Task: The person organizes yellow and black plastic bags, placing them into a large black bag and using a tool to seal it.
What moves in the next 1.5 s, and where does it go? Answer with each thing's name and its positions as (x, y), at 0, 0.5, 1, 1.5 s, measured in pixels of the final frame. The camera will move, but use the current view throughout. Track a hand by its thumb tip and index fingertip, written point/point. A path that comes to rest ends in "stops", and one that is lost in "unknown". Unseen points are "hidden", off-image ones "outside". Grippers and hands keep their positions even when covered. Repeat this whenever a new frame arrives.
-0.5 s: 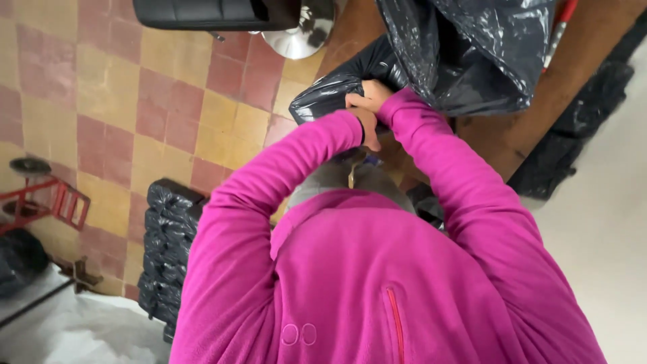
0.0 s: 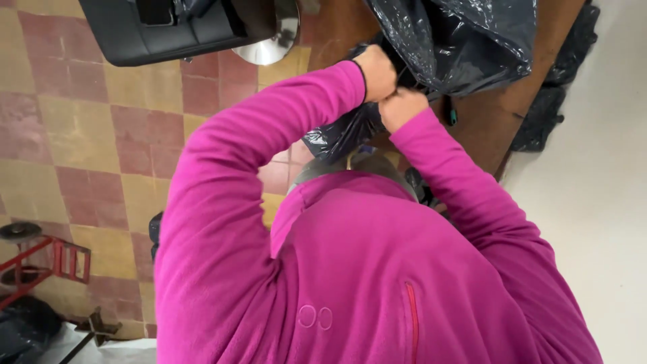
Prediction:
small black plastic-wrapped bundle: (356, 113) (361, 113) (337, 98) (341, 101)
left hand: (379, 90)/(376, 86) (387, 57)/(391, 48) (355, 115)/(352, 109) (357, 126)/(356, 109)
right hand: (384, 106)/(386, 106) (382, 120)/(382, 118) (372, 113)/(370, 110) (368, 122)/(365, 120)

